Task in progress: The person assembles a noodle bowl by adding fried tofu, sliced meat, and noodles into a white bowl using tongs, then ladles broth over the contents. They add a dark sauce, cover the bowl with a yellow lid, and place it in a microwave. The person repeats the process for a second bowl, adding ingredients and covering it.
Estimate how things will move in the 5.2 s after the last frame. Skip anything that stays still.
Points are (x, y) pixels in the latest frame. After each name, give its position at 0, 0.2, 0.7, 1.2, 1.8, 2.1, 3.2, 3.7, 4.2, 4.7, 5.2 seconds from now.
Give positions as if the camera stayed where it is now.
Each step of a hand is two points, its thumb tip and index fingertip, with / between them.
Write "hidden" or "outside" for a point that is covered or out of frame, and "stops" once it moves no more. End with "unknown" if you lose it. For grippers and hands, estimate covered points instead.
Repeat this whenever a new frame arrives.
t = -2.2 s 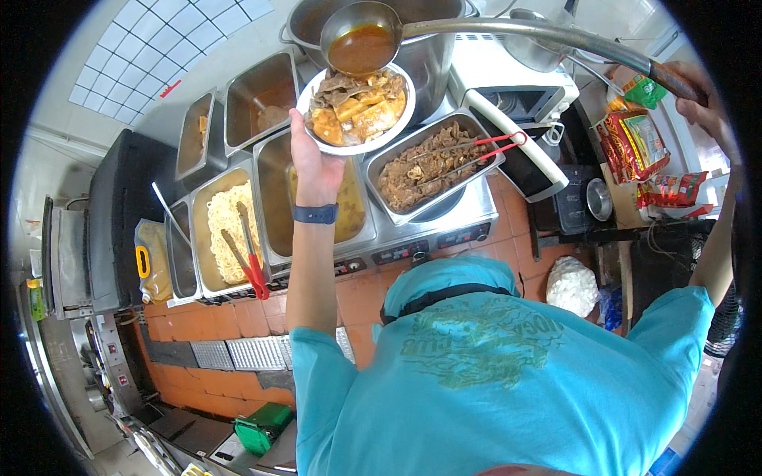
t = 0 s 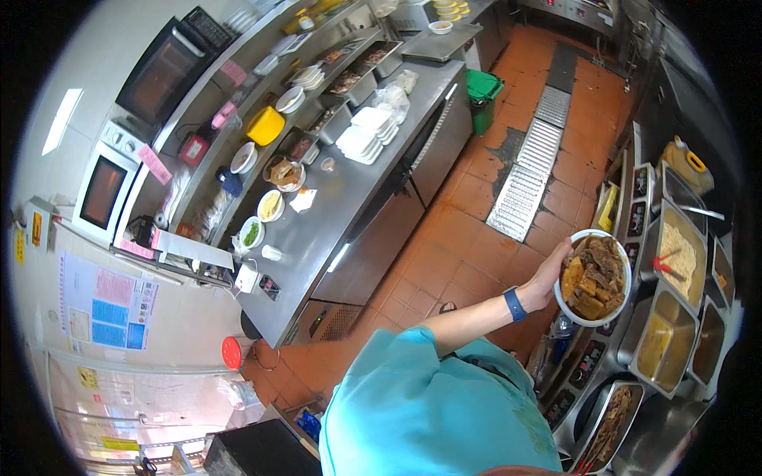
white bowl of noodles, meat and tofu: (593, 277) (548, 248) (426, 199) (363, 179) (339, 204) (329, 226) (316, 227) (316, 229) (315, 229) (316, 225) (318, 216)
long metal sauce spoon: hidden hidden hidden hidden (298, 178) (298, 178) (294, 177) (295, 173) (288, 166) stops
left hand: (565, 238)/(580, 253) (513, 218)/(532, 224) (386, 191)/(409, 188) (330, 186)/(350, 181) (310, 219)/(327, 212) (302, 236)/(318, 232) (325, 242)/(322, 244) (324, 241)/(322, 247) (320, 244)/(317, 249) (321, 241)/(317, 244) (322, 233)/(318, 234)

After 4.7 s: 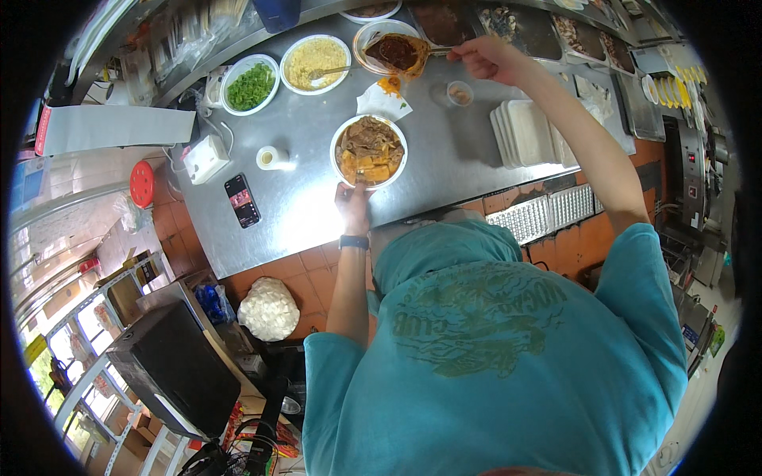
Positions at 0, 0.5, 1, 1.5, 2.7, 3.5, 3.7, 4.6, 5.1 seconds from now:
white bowl of noodles, meat and tofu: (368, 151) (384, 148) (392, 138) (393, 139) (392, 139) (384, 154) (381, 153) (389, 156) (389, 156)
long metal sauce spoon: (424, 52) (430, 52) (442, 75) (426, 150) (417, 72) (420, 82) stops
round yellow lid: hidden hidden hidden hidden hidden outside outside (390, 153) (390, 154)
left hand: (361, 183)/(354, 186) (373, 179)/(367, 179) (381, 168)/(375, 166) (381, 169)/(376, 169) (380, 168)/(375, 168) (376, 184)/(370, 186) (373, 184)/(368, 186) (351, 168)/(351, 160) (358, 164)/(357, 153)
right hand: (454, 48)/(448, 57) (464, 48)/(459, 59) (500, 81)/(496, 98) (470, 206)/(475, 181) (440, 90)/(440, 91) outside outside (428, 146)/(427, 137) (421, 145)/(420, 140)

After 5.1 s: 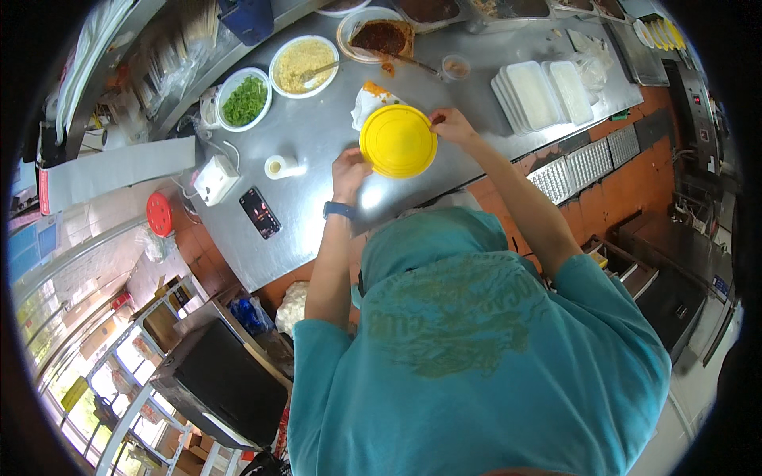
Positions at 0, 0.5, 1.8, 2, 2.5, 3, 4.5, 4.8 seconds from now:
white bowl of noodles, meat and tofu: (398, 143) (404, 151) (443, 145) (439, 144) (434, 140) (493, 130) hidden hidden
round yellow lid: (398, 140) (403, 148) (445, 143) (442, 142) (437, 137) (499, 128) hidden hidden
left hand: (368, 157)/(365, 146) (369, 124)/(371, 125) (434, 169)/(422, 160) (437, 171)/(424, 163) (424, 162)/(396, 157) unknown
right hand: (427, 126)/(426, 122) (391, 112)/(398, 109) (472, 159)/(467, 159) (468, 163)/(464, 163) (457, 166)/(453, 158) (530, 150)/(519, 141) unknown

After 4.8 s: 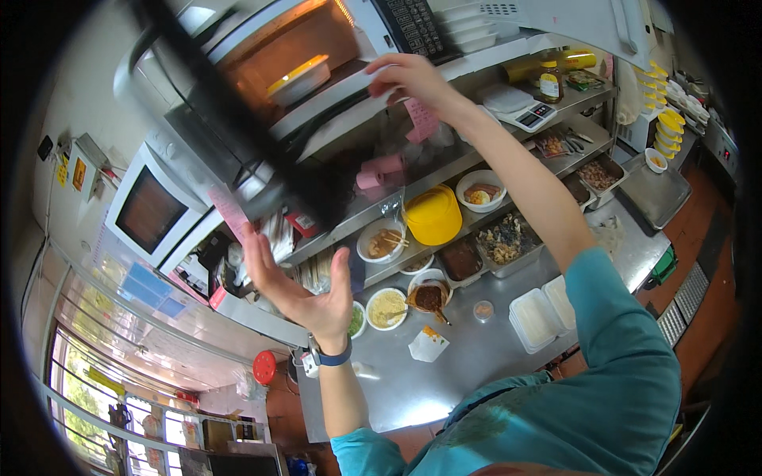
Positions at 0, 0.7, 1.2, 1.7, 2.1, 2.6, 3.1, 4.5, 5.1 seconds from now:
white bowl of noodles, meat and tofu: (302, 83) (302, 77) (424, 226) (437, 392) (424, 387) (417, 382) (403, 386) (397, 374) (399, 373)
round yellow lid: (296, 74) (287, 73) (420, 222) (437, 390) (424, 385) (416, 381) (403, 384) (396, 373) (393, 372)
black microwave door: (238, 119) (167, 195) (167, 195) (167, 195) hidden hidden hidden hidden hidden
left hand: (337, 248)/(265, 237) (335, 272)/(316, 259) (358, 300)/(367, 278) (420, 415)/(416, 405) (403, 400)/(404, 393) (403, 402)/(400, 396) (390, 403)/(389, 400) (417, 392)/(397, 369) (426, 379)/(399, 365)
right hand: (379, 73)/(367, 73) (318, 38)/(323, 43) (469, 192)/(460, 192) (460, 385)/(464, 385) (446, 393)/(448, 393) (443, 366)/(442, 364) (433, 372)/(432, 369) (427, 359)/(430, 362) (426, 359)/(430, 362)

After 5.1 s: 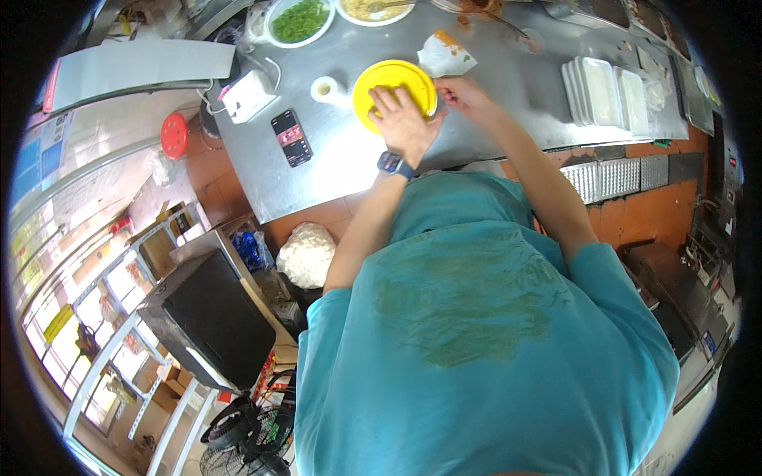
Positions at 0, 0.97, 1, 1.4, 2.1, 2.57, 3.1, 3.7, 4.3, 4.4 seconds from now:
round yellow lid: (393, 96) (391, 96) (392, 95) (378, 93) (363, 96) (363, 97) (357, 99) stops
small metal garlic spoon: (388, 5) (388, 5) (388, 5) (388, 5) outside (380, 15) (389, 21) (395, 13) hidden hidden
left hand: (437, 112)/(396, 86) (435, 100)/(399, 77) (433, 99)/(398, 77) (392, 92)/(362, 80) (377, 99)/(353, 88) (373, 99)/(351, 88) (364, 100)/(344, 90) (367, 100)/(347, 91) (379, 102)/(352, 89) (379, 101)/(352, 89)
right hand: (434, 81)/(440, 87) (429, 112)/(428, 107) (429, 110)/(428, 107) (433, 86)/(430, 81) (399, 8)/(395, 1) (394, 30)/(405, 25) (403, 29)/(402, 29) (427, 26)/(423, 19) (304, 28)/(290, 21) (305, 26)/(295, 20)

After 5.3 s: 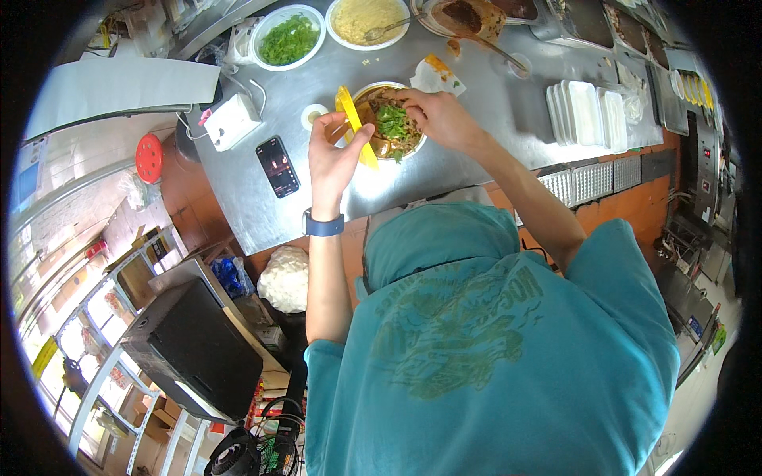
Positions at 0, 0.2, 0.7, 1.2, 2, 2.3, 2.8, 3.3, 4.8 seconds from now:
white bowl of noodles, meat and tofu: (387, 123) (387, 123) (387, 123) (387, 123) (385, 120) (384, 121) (385, 124) (386, 127) (402, 146)
round yellow lid: (356, 126) (363, 125) (367, 123) (381, 115) (384, 118) (383, 119) (386, 122) (386, 125) (402, 144)
left hand: (369, 128)/(345, 119) (378, 124)/(350, 116) (382, 118)/(351, 112) (411, 108)/(374, 100) (350, 139)/(343, 128) (348, 140)/(340, 133) (352, 148)/(348, 149) (356, 145)/(350, 136) (374, 110)/(371, 110)
right hand: (409, 119)/(397, 103) (408, 113)/(403, 106) (407, 164)/(405, 156) (409, 135)/(418, 127) (424, 127)/(429, 120) (423, 129)/(427, 124) (427, 132)/(430, 134) (423, 124)/(420, 120) (395, 107)/(408, 102)

